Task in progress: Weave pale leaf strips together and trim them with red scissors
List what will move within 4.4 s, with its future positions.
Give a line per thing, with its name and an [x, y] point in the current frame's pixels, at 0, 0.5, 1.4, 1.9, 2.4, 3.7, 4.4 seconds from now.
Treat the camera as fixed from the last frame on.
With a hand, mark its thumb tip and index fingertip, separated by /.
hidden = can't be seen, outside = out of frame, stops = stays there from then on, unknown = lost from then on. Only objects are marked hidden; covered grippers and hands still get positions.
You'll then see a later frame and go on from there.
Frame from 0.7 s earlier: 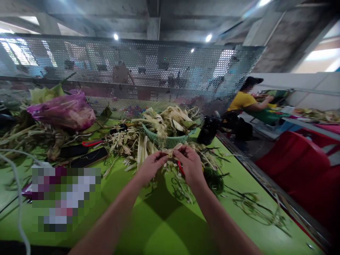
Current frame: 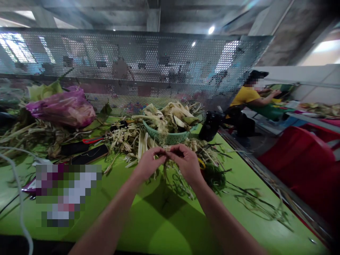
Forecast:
woven pale leaf strips: [166, 153] [158, 150] [164, 150] [165, 152] [148, 142] [155, 149] [162, 148]
left hand: [167, 156]/[169, 155] [158, 147]/[155, 148] [163, 152]/[164, 155] [166, 155]/[167, 157] [150, 143]/[150, 144] [151, 148]/[151, 152] [165, 155]/[161, 155]
right hand: [168, 152]/[169, 151] [161, 156]/[160, 155] [167, 151]/[167, 150] [169, 150]/[171, 153] [183, 150]/[182, 149] [164, 150]/[165, 152] [164, 148]/[166, 149]

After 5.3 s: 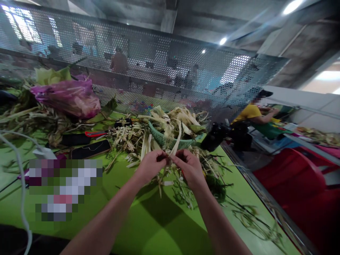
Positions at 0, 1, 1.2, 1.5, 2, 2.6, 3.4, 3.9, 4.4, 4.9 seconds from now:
woven pale leaf strips: [172, 153] [162, 148] [163, 149] [165, 150] [164, 152] [166, 151] [164, 152] [168, 151] [166, 151] [165, 151]
left hand: [168, 160]/[170, 161] [166, 154]/[163, 152] [166, 154]/[164, 153] [167, 154]/[167, 153] [165, 156]/[163, 153] [168, 158]/[167, 155] [165, 158]/[164, 155] [171, 159]/[169, 156] [165, 157]/[164, 156] [165, 158]/[163, 157]
right hand: [172, 155]/[174, 157] [167, 162]/[163, 157] [166, 160]/[164, 158] [168, 158]/[168, 158] [169, 158]/[168, 157] [169, 157]/[170, 158] [167, 159]/[166, 158] [169, 157]/[171, 156] [168, 160]/[168, 157] [168, 159]/[167, 158]

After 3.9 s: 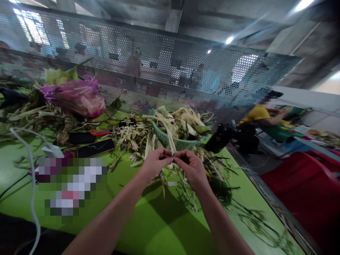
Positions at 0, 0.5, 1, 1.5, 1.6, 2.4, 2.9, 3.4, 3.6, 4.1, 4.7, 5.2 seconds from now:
left hand: [176, 159]/[174, 156] [170, 157]/[169, 156] [169, 159]/[168, 157] [169, 160]/[169, 157] [171, 159]/[170, 158] [172, 160]/[170, 162] [168, 156]/[167, 158] [169, 160]/[168, 160] [169, 160]/[168, 158] [174, 157]/[171, 159] [169, 158]/[167, 159] [175, 158]/[172, 159]
right hand: [174, 158]/[176, 157] [172, 160]/[173, 157] [173, 160]/[172, 159] [174, 158]/[174, 159] [174, 157]/[175, 158] [176, 156]/[175, 159] [180, 155]/[180, 150] [173, 159]/[172, 158] [172, 159]/[172, 159] [175, 156]/[176, 158] [174, 158]/[173, 158] [176, 156]/[176, 157]

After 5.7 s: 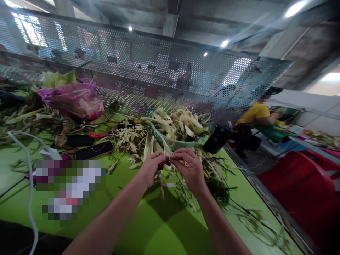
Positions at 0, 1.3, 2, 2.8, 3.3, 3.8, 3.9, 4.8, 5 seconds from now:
woven pale leaf strips: [167, 152] [171, 154] [171, 153] [170, 153] [169, 154] [170, 153] [169, 154] [174, 155] [172, 155]
left hand: [168, 158]/[166, 160] [173, 159]/[172, 162] [172, 158]/[173, 164] [171, 157]/[172, 162] [170, 157]/[170, 160] [171, 157]/[173, 161] [170, 156]/[171, 160] [173, 159]/[174, 161] [173, 157]/[172, 159]

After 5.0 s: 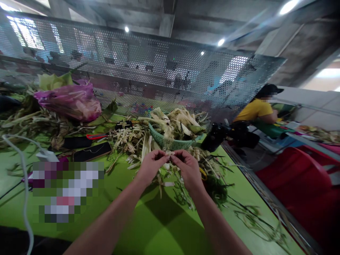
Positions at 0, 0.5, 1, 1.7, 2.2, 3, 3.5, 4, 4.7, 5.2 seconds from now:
woven pale leaf strips: [169, 154] [172, 155] [165, 152] [164, 151] [165, 150] [166, 153] [166, 154] [172, 158] [168, 156] [163, 149]
red-handled scissors: hidden [184, 172] [184, 172] [188, 173] [202, 198] [184, 187] [189, 180] [183, 165] [189, 169] [177, 176]
left hand: [170, 156]/[169, 158] [170, 157]/[168, 159] [165, 153]/[164, 155] [164, 152]/[162, 154] [164, 152]/[163, 154] [170, 157]/[168, 159] [168, 155]/[166, 157] [174, 160]/[171, 161] [169, 158]/[168, 158] [161, 151]/[161, 151]
right hand: [171, 156]/[172, 156] [180, 152]/[180, 155] [211, 189]/[209, 189] [202, 178]/[194, 164] [201, 187]/[194, 169] [182, 182]/[177, 174] [183, 175]/[183, 165] [175, 159]/[182, 148] [180, 165]/[184, 150] [173, 175]/[171, 163]

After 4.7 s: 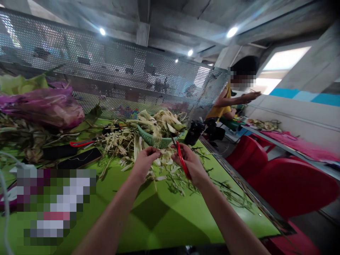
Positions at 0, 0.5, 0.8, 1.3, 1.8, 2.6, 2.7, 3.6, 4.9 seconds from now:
woven pale leaf strips: [160, 152] [155, 146] [155, 146] [155, 146] [156, 148] [160, 153] [161, 153] [166, 156] [166, 158]
red-handled scissors: [181, 157] [172, 165] [171, 165] [170, 165] [181, 171] [185, 180] stops
left hand: [162, 154]/[161, 154] [154, 148]/[154, 149] [155, 148]/[154, 149] [155, 147]/[153, 149] [157, 148]/[156, 150] [160, 154]/[160, 155] [159, 157]/[160, 154] [165, 167]/[164, 160] [171, 161]/[166, 160]
right hand: [171, 157]/[173, 145] [167, 166]/[163, 158] [164, 166]/[162, 160] [162, 168]/[162, 164] [188, 175]/[180, 162] [164, 155]/[163, 155] [167, 154]/[166, 155] [175, 152]/[174, 153] [171, 158]/[170, 160]

